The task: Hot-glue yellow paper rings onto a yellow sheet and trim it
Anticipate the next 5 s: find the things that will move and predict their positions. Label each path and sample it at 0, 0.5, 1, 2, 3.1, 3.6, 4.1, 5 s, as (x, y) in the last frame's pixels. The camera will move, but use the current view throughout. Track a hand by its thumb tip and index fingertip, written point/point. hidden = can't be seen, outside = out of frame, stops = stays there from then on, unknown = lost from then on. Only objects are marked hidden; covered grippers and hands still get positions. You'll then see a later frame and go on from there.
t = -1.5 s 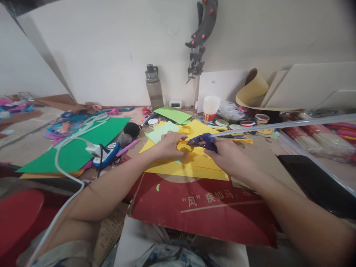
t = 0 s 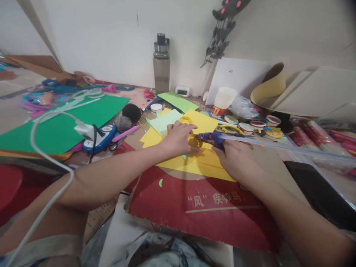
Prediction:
yellow sheet with paper rings: (199, 128) (198, 127) (191, 127) stops
left hand: (201, 152)/(197, 130) (198, 154)/(195, 138) (196, 154)/(197, 133) (194, 151)/(196, 137) stops
right hand: (215, 146)/(215, 142) (213, 146)/(212, 143) (219, 145)/(218, 143) (214, 146)/(213, 141) (213, 146)/(213, 142) (213, 148)/(214, 146) (218, 149)/(222, 151) (216, 148)/(217, 146)

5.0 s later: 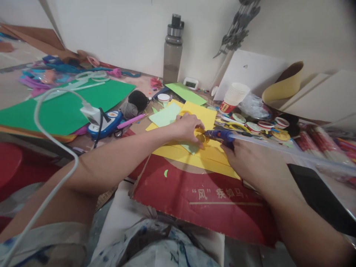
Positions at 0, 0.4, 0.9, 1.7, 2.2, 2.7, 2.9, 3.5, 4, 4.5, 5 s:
blue hot glue gun: (222, 136) (218, 135) (219, 133) (224, 133) (225, 132) (219, 133) (223, 135) (214, 134) (222, 134) (215, 133) (221, 135)
yellow sheet with paper rings: (199, 120) (198, 120) (199, 119) (190, 120) (181, 120) stops
right hand: (224, 144)/(224, 142) (219, 143)/(219, 140) (221, 142)/(220, 138) (226, 141)/(227, 136) (225, 141)/(227, 141) (220, 141)/(220, 138) (226, 143)/(226, 140) (214, 141)/(214, 139) (223, 142)/(223, 139) (216, 141)/(216, 138) (223, 142)/(225, 140)

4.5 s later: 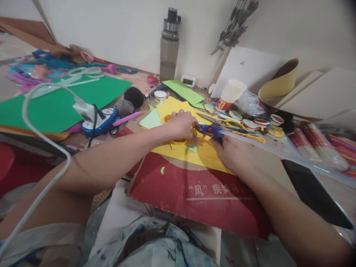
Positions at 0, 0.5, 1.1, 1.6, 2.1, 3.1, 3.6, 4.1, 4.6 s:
blue hot glue gun: (212, 131) (217, 132) (219, 131) (219, 131) (214, 129) (215, 130) (208, 130) (216, 129) (219, 130)
yellow sheet with paper rings: (178, 118) (178, 118) (173, 120) (170, 122) (169, 123) (170, 123) (169, 123) (169, 122) (170, 130)
left hand: (198, 142)/(197, 128) (198, 142)/(197, 127) (198, 139)/(193, 120) (197, 139)/(193, 123) (197, 139)/(193, 124) (197, 139)/(193, 123) (198, 139)/(193, 125) (198, 139)/(193, 124) (191, 135)/(198, 118)
right hand: (212, 138)/(212, 135) (219, 139)/(221, 138) (219, 139)/(221, 136) (220, 139)/(220, 136) (215, 137)/(215, 135) (215, 137)/(215, 135) (210, 137)/(209, 135) (216, 137)/(217, 135) (217, 136)/(218, 132)

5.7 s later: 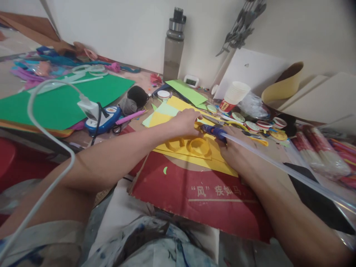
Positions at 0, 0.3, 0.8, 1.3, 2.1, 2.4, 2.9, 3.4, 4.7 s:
blue hot glue gun: (215, 132) (218, 133) (217, 131) (209, 133) (224, 126) (218, 126) stops
yellow sheet with paper rings: (181, 139) (181, 140) (179, 139) (180, 142) (186, 148) (188, 151) (191, 154) (202, 157) (210, 157)
left hand: (202, 136)/(201, 120) (202, 134)/(198, 117) (192, 134)/(201, 116) (194, 134)/(201, 119) (199, 136)/(204, 116) (195, 137)/(203, 115) (196, 136)/(199, 115) (200, 139)/(199, 117) (201, 142)/(196, 121)
right hand: (219, 137)/(217, 136) (221, 140)/(219, 138) (219, 137)/(217, 134) (211, 140)/(209, 139) (223, 133)/(225, 135) (218, 133)/(218, 131) (219, 132)/(215, 131) (220, 130)/(219, 128) (218, 132)/(220, 134)

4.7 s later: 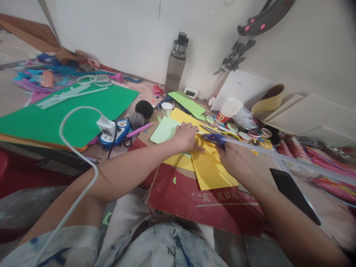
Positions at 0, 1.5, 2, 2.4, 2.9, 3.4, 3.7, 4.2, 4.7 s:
yellow sheet with paper rings: (211, 165) (214, 165) (214, 163) (217, 167) (209, 170) (201, 172) (195, 171) stops
left hand: (203, 151)/(198, 132) (204, 153)/(199, 134) (201, 155)/(199, 135) (196, 154)/(196, 141) (193, 149)/(200, 135) (197, 150)/(200, 133) (196, 149)/(199, 132) (196, 149)/(200, 131) (203, 154)/(204, 132)

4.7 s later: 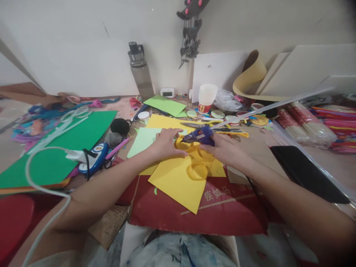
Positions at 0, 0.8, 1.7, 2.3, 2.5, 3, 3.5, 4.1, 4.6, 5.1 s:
blue hot glue gun: (201, 136) (196, 138) (198, 143) (201, 137) (196, 140) (196, 140) (199, 140) (203, 143) (218, 129) (220, 130)
yellow sheet with paper rings: (180, 174) (172, 157) (171, 157) (171, 157) (171, 157) (171, 156) (172, 157) (171, 157) (169, 151) (167, 153)
yellow paper ring: (182, 143) (180, 140) (182, 141) (183, 141) (181, 141) (182, 140) (182, 141) (182, 141) (177, 136) (176, 141)
left hand: (186, 155)/(184, 132) (181, 148)/(183, 129) (181, 150)/(184, 130) (182, 150)/(184, 130) (181, 150)/(184, 130) (180, 150)/(184, 131) (181, 150)/(184, 131) (181, 150)/(184, 131) (176, 142)/(175, 125) (180, 154)/(188, 139)
right hand: (201, 145)/(200, 140) (198, 145)/(197, 139) (199, 149)/(199, 148) (201, 144)/(198, 139) (200, 147)/(198, 144) (199, 148)/(197, 144) (200, 148)/(200, 147) (210, 147)/(204, 147) (211, 137)/(213, 138) (210, 137)/(214, 141)

